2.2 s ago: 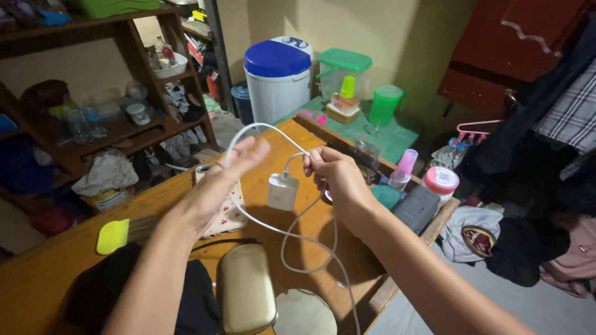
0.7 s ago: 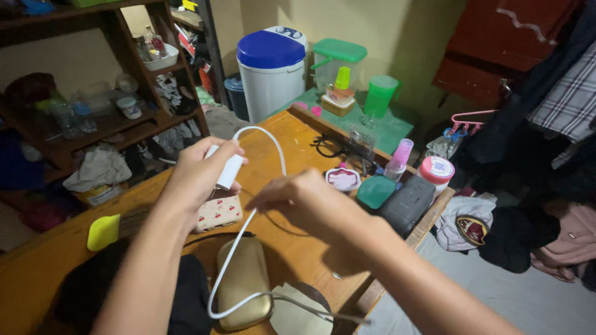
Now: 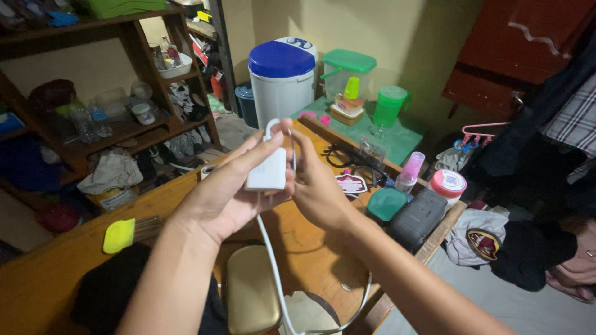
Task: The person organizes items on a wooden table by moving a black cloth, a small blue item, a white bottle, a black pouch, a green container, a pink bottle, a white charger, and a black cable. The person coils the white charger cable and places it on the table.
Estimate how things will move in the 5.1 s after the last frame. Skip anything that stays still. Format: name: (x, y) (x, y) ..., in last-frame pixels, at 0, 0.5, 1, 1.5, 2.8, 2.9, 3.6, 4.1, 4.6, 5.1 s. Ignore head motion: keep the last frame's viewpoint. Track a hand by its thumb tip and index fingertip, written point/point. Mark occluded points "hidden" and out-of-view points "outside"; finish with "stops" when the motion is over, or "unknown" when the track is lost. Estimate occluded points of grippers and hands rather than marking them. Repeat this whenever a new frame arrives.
white charger with cable: (266, 170) (249, 153) (269, 185) (258, 188) (263, 169) (264, 167) (260, 194) (241, 139) (274, 164) (293, 199)
left hand: (273, 142)/(284, 128) (265, 144)/(251, 118) (275, 138)/(296, 156) (269, 140)/(280, 160) (253, 127)/(274, 140) (256, 127)/(274, 141) (273, 151)/(293, 169) (216, 94)/(239, 107) (286, 150)/(275, 139) (296, 157)/(311, 177)
right hand: (274, 176)/(280, 128) (274, 201)/(281, 196) (287, 164)/(292, 163) (310, 131)/(313, 128) (288, 197)/(288, 192) (280, 202)/(284, 194) (306, 155)/(306, 151) (298, 216)/(299, 196) (298, 226)/(291, 212) (313, 179)/(298, 185)

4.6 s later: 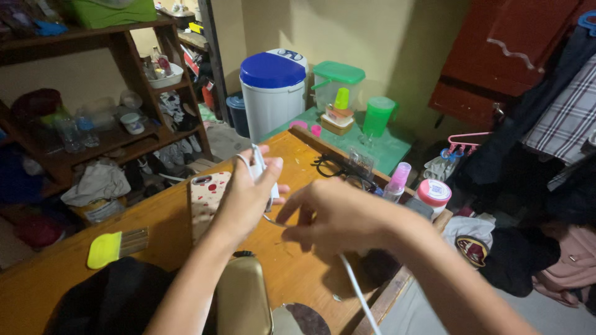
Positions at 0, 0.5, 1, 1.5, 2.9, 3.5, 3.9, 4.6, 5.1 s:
white charger with cable: (264, 177) (284, 212) (278, 218) (271, 215) (266, 169) (253, 165) (258, 166) (293, 174) (308, 180)
left hand: (276, 163)/(266, 151) (286, 170)/(301, 189) (292, 175)/(302, 206) (285, 188)/(288, 205) (261, 138)/(266, 138) (232, 140)/(244, 144) (246, 141)/(253, 146) (286, 154)/(305, 157) (304, 158)/(318, 166)
right hand: (288, 239)/(282, 225) (303, 191)/(288, 198) (307, 179)/(296, 183) (304, 176)/(310, 176) (281, 201)/(284, 198) (274, 215)/(272, 206) (287, 198)/(291, 188) (320, 190)/(337, 168) (336, 201)/(361, 183)

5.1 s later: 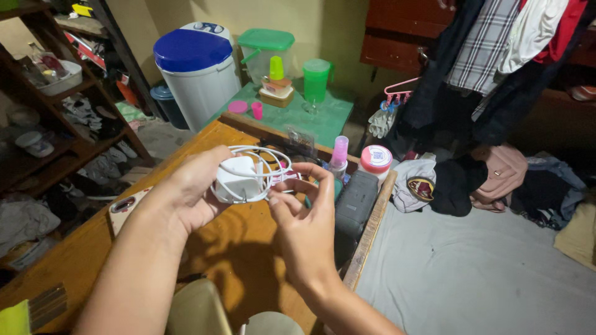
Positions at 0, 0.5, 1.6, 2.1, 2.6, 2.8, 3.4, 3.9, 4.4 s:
white charger with cable: (239, 177) (244, 171) (210, 142) (225, 139) (231, 138) (235, 138) (257, 132) (268, 137) (257, 151)
left hand: (232, 151)/(251, 156) (235, 144)/(256, 152) (184, 120)/(202, 123) (198, 114)/(216, 119) (206, 113)/(223, 119) (210, 113)/(226, 119) (235, 106)/(250, 113) (247, 106)/(261, 116) (243, 121)/(260, 136)
right hand: (273, 196)/(297, 168) (272, 164)/(262, 159) (289, 174)/(274, 173) (270, 177)/(253, 179) (261, 177)/(256, 175) (268, 166)/(259, 168) (287, 134)/(276, 151) (283, 142)/(271, 146) (274, 152)/(275, 151)

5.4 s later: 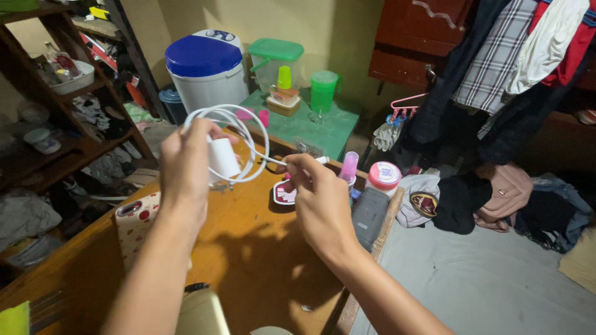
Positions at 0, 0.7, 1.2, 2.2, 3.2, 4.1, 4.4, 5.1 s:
white charger with cable: (224, 156) (235, 161) (252, 169) (249, 173) (246, 181) (243, 195) (234, 191) (238, 199)
left hand: (209, 126)/(222, 134) (216, 140)/(228, 134) (241, 141)/(245, 137) (231, 149)/(236, 145) (220, 152)/(213, 149) (245, 163)/(251, 166) (241, 151)/(243, 152) (244, 157)/(245, 151)
right hand: (291, 166)/(285, 162) (270, 174)/(264, 170) (279, 162)/(270, 164) (281, 157)/(278, 157) (269, 160)/(269, 148) (288, 161)/(275, 151) (269, 162)/(261, 169) (279, 141)/(266, 141)

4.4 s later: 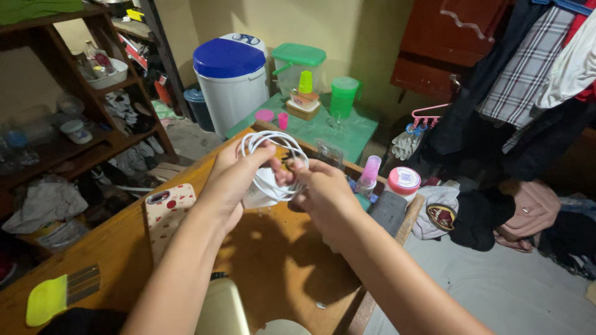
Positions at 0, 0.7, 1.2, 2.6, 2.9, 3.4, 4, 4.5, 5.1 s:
white charger with cable: (264, 185) (266, 194) (280, 142) (237, 194) (260, 233) (270, 251) (313, 286) (323, 287) (323, 287)
gold glasses case: (222, 308) (222, 308) (222, 308) (222, 308) (222, 308) (222, 308) (222, 308) (222, 308) (210, 302)
left hand: (271, 148)/(273, 149) (273, 154)/(274, 149) (262, 141)/(255, 128) (227, 171)/(226, 176) (240, 204)/(232, 195) (254, 231)/(242, 221) (269, 245)/(275, 242) (217, 219)/(217, 222) (215, 213)/(216, 219)
right hand: (295, 162)/(286, 168) (306, 141)/(294, 141) (291, 161)/(297, 151) (262, 186)/(260, 184) (276, 213)/(280, 214) (293, 228)/(294, 214) (305, 233)/(305, 230) (222, 290)/(238, 262) (201, 322)/(230, 265)

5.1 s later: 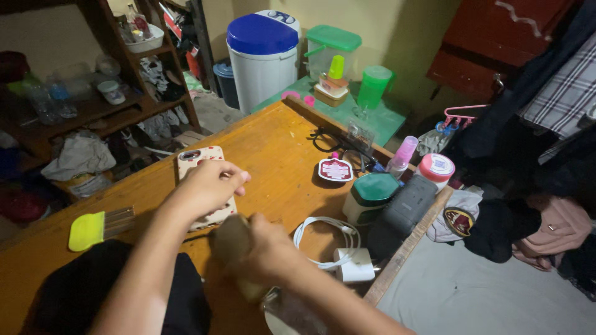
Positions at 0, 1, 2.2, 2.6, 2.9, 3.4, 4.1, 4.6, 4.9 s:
gold glasses case: (238, 253) (312, 186) (321, 193) stops
black cloth: (110, 290) (110, 290) (110, 290) outside (216, 322) (231, 288) stops
black cable: (194, 237) (194, 237) (194, 237) (194, 237) (194, 237) outside (111, 245) (202, 192) (212, 184)
left hand: (245, 177)/(244, 184) (298, 177)/(277, 171) (129, 218)/(131, 218) (76, 257)/(80, 253) outside/(79, 323) (50, 330)/(56, 310) (131, 216)/(118, 243) (230, 111)/(240, 134) (269, 112)/(266, 140)
right hand: (224, 274)/(253, 228) (331, 146)/(316, 139) (154, 269)/(157, 234) (168, 315)/(148, 296) (194, 254)/(196, 258) (100, 280)/(102, 261) (220, 152)/(223, 152) (248, 152)/(236, 102) (289, 119)/(273, 102)

